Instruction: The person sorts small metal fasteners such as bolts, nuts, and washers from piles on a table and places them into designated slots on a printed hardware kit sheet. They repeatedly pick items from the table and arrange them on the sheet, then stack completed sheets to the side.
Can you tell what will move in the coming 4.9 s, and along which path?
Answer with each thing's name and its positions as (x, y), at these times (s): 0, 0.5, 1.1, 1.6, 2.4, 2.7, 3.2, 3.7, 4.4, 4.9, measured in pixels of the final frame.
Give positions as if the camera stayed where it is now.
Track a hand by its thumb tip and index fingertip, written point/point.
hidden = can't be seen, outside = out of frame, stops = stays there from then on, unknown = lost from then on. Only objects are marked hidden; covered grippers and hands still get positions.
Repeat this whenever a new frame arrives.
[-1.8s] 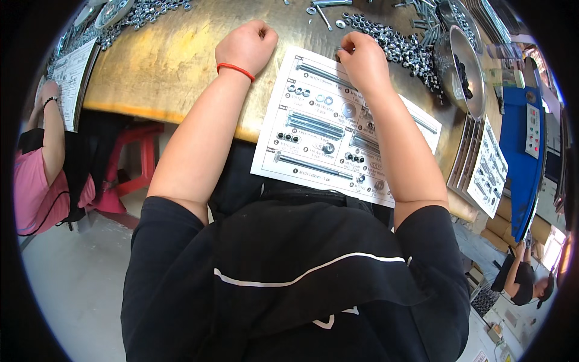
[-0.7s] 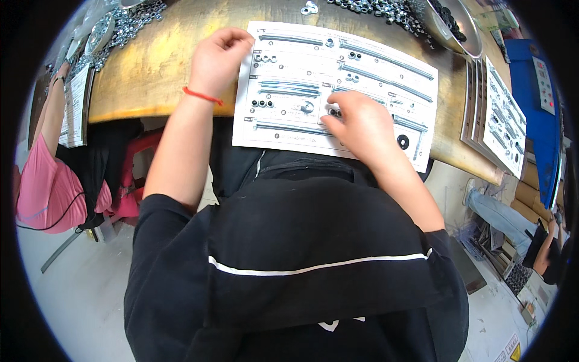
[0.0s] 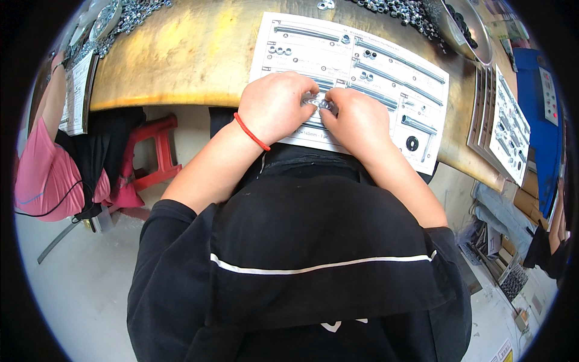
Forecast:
printed hardware kit sheet: (347, 87) (347, 87) (347, 87) (347, 87) (347, 87) (347, 87) (347, 87) (347, 87) (348, 92) (339, 98)
bunch of silver curved washers: hidden hidden (347, 19) (347, 8) (427, 87) (428, 81) stops
left hand: (311, 106)/(312, 92) (317, 108)/(316, 97) (243, 49)/(239, 47) (242, 48)/(240, 49) (236, 47)/(231, 49) (234, 45)/(231, 47) (233, 45)/(229, 47) (237, 43)/(231, 44) (251, 85)/(240, 60) (242, 62)/(249, 58)
right hand: (327, 112)/(336, 107) (331, 111)/(338, 107) (351, 25)/(350, 16) (350, 9)/(354, 7) (429, 94)/(431, 91) (428, 88)/(432, 85) (380, 126)/(384, 114) (360, 117)/(362, 106) (446, 142)/(455, 130) (438, 148)/(444, 135)

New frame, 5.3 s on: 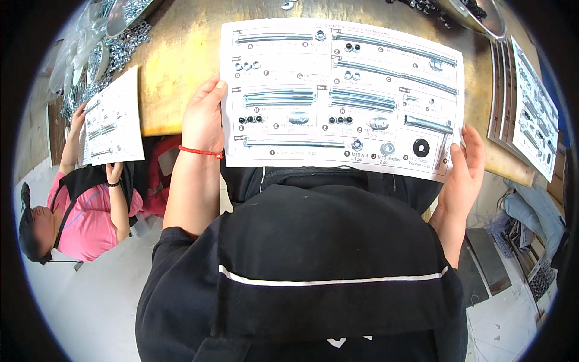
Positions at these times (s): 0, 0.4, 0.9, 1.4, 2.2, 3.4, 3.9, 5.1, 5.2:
printed hardware kit sheet: (338, 94) (351, 89) (407, 138) (471, 202) (491, 162) (508, 91) (536, 97) stops
printed hardware kit sheet: (111, 119) (111, 119) (111, 119) (111, 119) (111, 119) (111, 119) (111, 119) (153, 116) (166, 111)
left hand: (221, 82)/(232, 74) (201, 68)/(219, 55) (270, 49)/(299, 43) (448, 142)/(454, 140) (451, 95)/(454, 90) (395, 23)/(395, 25) (126, 93)/(138, 105) (124, 160)/(123, 159) (131, 157)/(132, 159)
right hand: (454, 145)/(467, 126) (478, 163)/(495, 141) (480, 253)/(496, 246) (496, 278)/(499, 275) (534, 228)/(535, 227) (565, 173)/(566, 167) (257, 86)/(259, 80) (210, 61)/(214, 35) (236, 53)/(244, 28)

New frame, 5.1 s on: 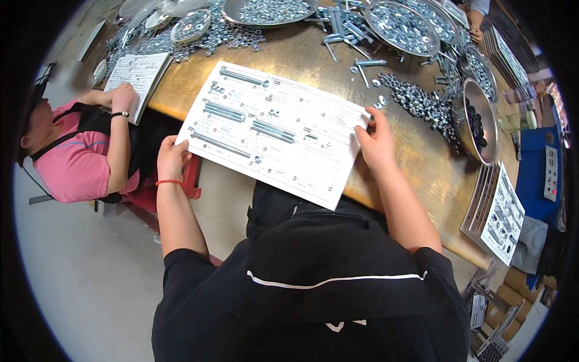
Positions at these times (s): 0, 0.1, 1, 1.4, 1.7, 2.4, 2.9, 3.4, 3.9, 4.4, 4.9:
printed hardware kit sheet: (271, 129) (294, 136) (378, 167) stops
silver socket tube with thin wrench: (370, 63) (370, 63) (370, 63) (383, 66) (444, 176) (428, 204) stops
black plastic washers: hidden hidden hidden hidden hidden hidden (474, 127) (483, 139) (417, 217) stops
left hand: (185, 140)/(184, 138) (204, 145)/(202, 147) (288, 112)/(280, 118) (287, 111)/(280, 117) (282, 109)/(275, 114) (273, 107)/(264, 112) (276, 109)/(268, 117) (276, 105)/(267, 112) (281, 107)/(276, 106) (335, 148)/(325, 124) (306, 113)/(305, 107)
right hand: (357, 129)/(366, 111) (377, 138)/(386, 124) (371, 82)/(376, 78) (395, 76)/(397, 75) (452, 193)/(452, 186) (471, 184)/(473, 182) (468, 131)/(473, 127) (479, 141)/(485, 133) (410, 219)/(420, 213) (439, 215)/(447, 208) (387, 104)/(385, 93)

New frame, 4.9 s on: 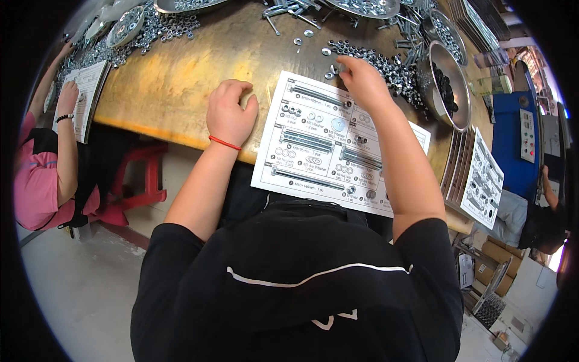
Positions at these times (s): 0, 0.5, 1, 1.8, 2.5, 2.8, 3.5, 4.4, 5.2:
bunch of silver curved washers: (338, 69) (331, 79) (319, 162) stops
bunch of silver curved washers: hidden hidden hidden (332, 53) (327, 51) (315, 35) (309, 39) (368, 175) (370, 178)
left hand: (251, 96)/(249, 89) (254, 100)/(254, 97) (308, 165)/(309, 153) (260, 81)/(258, 79) (261, 80)/(261, 79) (261, 79)/(260, 79) (262, 78)/(262, 78) (256, 74)/(254, 73) (259, 79)/(258, 79)
right hand: (343, 74)/(340, 63) (332, 79)/(341, 81) (321, 168)/(331, 166) (336, 59)/(339, 55) (331, 57)/(335, 55) (318, 36)/(322, 32) (310, 37)/(312, 35) (378, 181)/(373, 177) (383, 54)/(383, 42)

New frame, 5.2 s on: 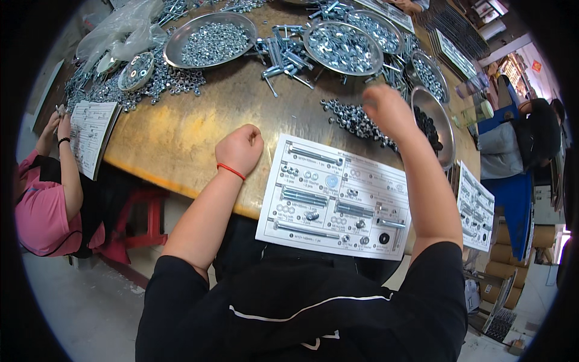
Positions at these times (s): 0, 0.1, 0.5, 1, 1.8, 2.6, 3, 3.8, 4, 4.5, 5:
printed hardware kit sheet: (335, 199) (335, 199) (335, 199) (335, 199) (335, 199) (335, 199) (336, 202) (343, 217) stops
bunch of silver curved washers: (312, 216) (312, 216) (312, 216) (312, 216) (312, 216) (312, 216) (312, 216) (314, 226) stops
bunch of silver curved washers: (360, 224) (360, 224) (360, 224) (360, 224) (360, 224) (360, 224) (360, 224) (363, 238) stops
bunch of silver curved washers: hidden hidden (340, 43) (343, 43) (416, 195) (411, 220) stops
left hand: (258, 137)/(257, 137) (259, 138)/(258, 138) (262, 141)/(260, 142) (261, 140)/(258, 141) (253, 132)/(250, 132) (256, 144)/(248, 129) (281, 165)/(272, 147) (314, 231)/(315, 224) (311, 230)/(314, 223) (309, 227)/(314, 211) (308, 222)/(310, 206)
right hand: (367, 108)/(368, 97) (364, 76)/(363, 69) (348, 53)/(351, 50) (348, 47)/(353, 52) (405, 190)/(401, 184) (410, 194)/(414, 185) (407, 216)/(409, 207) (366, 239)/(371, 232) stops

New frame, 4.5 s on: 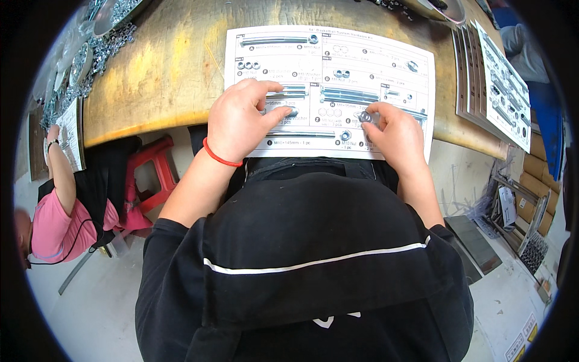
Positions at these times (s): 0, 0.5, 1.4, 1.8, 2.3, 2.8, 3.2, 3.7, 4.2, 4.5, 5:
bunch of dark lock nuts: hidden hidden outside (289, 8) (294, 6) (283, 7) (276, 8) (299, 7) (268, 11) (252, 106) (257, 114)
bunch of dark lock nuts: hidden hidden (323, 4) (343, 14) (343, 12) (332, 9) (331, 14) (337, 18) (330, 98) (325, 111) (333, 113)
left hand: (281, 112)/(279, 90) (278, 106)/(274, 85) (307, 11)/outside (289, 17)/(282, 8) (296, 10)/(287, 9) (286, 15)/(280, 8) (274, 15)/(270, 11) (297, 9)/(297, 2) (268, 15)/(266, 8) (249, 113)/(252, 103) (252, 103)/(248, 87)
right hand: (369, 124)/(373, 113) (369, 123)/(371, 112) (321, 11)/(324, 4) (343, 17)/(343, 14) (343, 14)/(343, 9) (330, 12)/(330, 7) (333, 18)/(330, 12) (343, 20)/(335, 19) (341, 104)/(334, 95) (335, 117)/(327, 110) (356, 100)/(357, 84)

